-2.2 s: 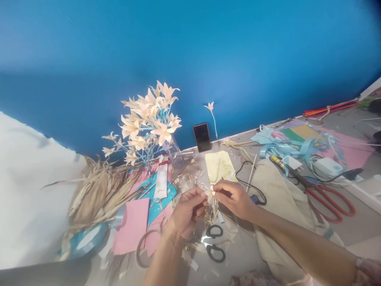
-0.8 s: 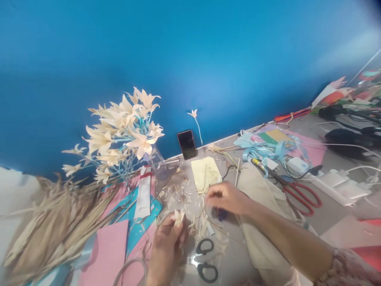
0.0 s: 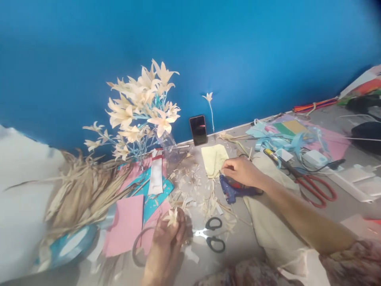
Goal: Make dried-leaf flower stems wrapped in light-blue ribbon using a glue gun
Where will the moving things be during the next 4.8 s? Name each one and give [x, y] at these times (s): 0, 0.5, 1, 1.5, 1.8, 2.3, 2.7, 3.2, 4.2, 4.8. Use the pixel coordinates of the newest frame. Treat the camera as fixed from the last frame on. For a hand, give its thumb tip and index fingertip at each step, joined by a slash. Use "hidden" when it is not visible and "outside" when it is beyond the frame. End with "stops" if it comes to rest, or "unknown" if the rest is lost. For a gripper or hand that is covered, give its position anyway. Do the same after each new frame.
small cream dried-leaf flower: [172, 217] [164, 233] [195, 257] [196, 249] [197, 242] [189, 236] [199, 238] [193, 243] [192, 234] [160, 210]
left hand: [181, 218]/[180, 223] [172, 236]/[173, 239] [198, 262]/[197, 265] [197, 254]/[198, 256] [196, 246]/[196, 249] [192, 240]/[191, 239] [199, 242]/[195, 241] [192, 247]/[189, 250] [191, 238]/[190, 242] [164, 214]/[167, 212]
right hand: [223, 170]/[224, 174] [227, 211]/[233, 212] [221, 213]/[220, 213] [218, 212]/[216, 215] [216, 208]/[214, 213] [224, 196]/[217, 188] [211, 200]/[215, 205] [174, 179]/[170, 179] [174, 172]/[175, 175] [217, 144]/[218, 147]

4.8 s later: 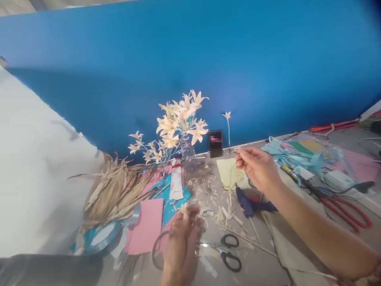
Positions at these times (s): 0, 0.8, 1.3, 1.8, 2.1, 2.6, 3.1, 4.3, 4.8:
small cream dried-leaf flower: [185, 210] [191, 209] [195, 209] [193, 207] [193, 208] [194, 209] [191, 211] [196, 206] [191, 208]
large red-handled scissors: [327, 200] [327, 200] [327, 200] [327, 200] [327, 200] [327, 200] [327, 200] [327, 200] [293, 213]
right hand: [241, 152]/[240, 155] [251, 177]/[249, 178] [246, 179]/[246, 182] [265, 193]/[276, 207] [260, 203]/[260, 208] [241, 232]/[256, 240] [232, 257]/[233, 252] unknown

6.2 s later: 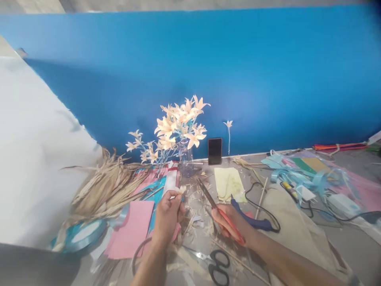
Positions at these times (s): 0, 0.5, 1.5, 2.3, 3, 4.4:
large red-handled scissors: [219, 213] [221, 211] [220, 217] [221, 214] [220, 218] [275, 211]
right hand: [212, 208]/[220, 221] [213, 206]/[219, 221] [205, 216]/[220, 223] [209, 211]/[218, 221] [206, 223]/[221, 228] [205, 203]/[206, 207]

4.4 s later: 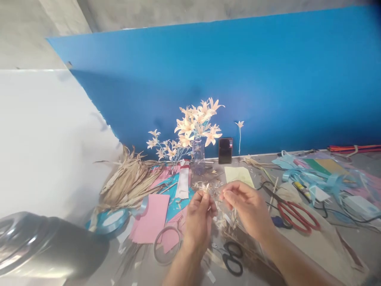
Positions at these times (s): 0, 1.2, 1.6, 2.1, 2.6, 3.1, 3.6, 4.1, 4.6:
small cream dried-leaf flower: hidden hidden [189, 206] [214, 208] [219, 199] [211, 199] [206, 197] stops
short thin wire piece: [219, 193] [217, 200] [218, 201] [219, 205] [223, 202] [222, 207] stops
right hand: [224, 193]/[224, 197] [220, 200]/[221, 207] [219, 201]/[221, 208] [223, 207]/[219, 208] [224, 198]/[229, 208] [223, 205]/[227, 214] [221, 209]/[225, 217] stops

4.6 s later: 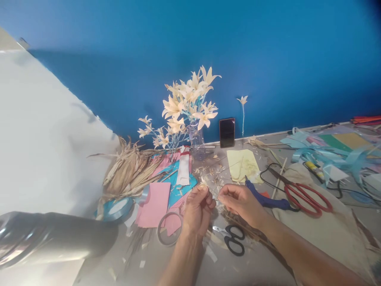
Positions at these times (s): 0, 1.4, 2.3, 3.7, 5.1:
short thin wire piece: [217, 196] [214, 199] [214, 201] [215, 202] [218, 204]
left hand: [208, 187]/[205, 193] [210, 189]/[203, 188] [209, 193]/[211, 193] stops

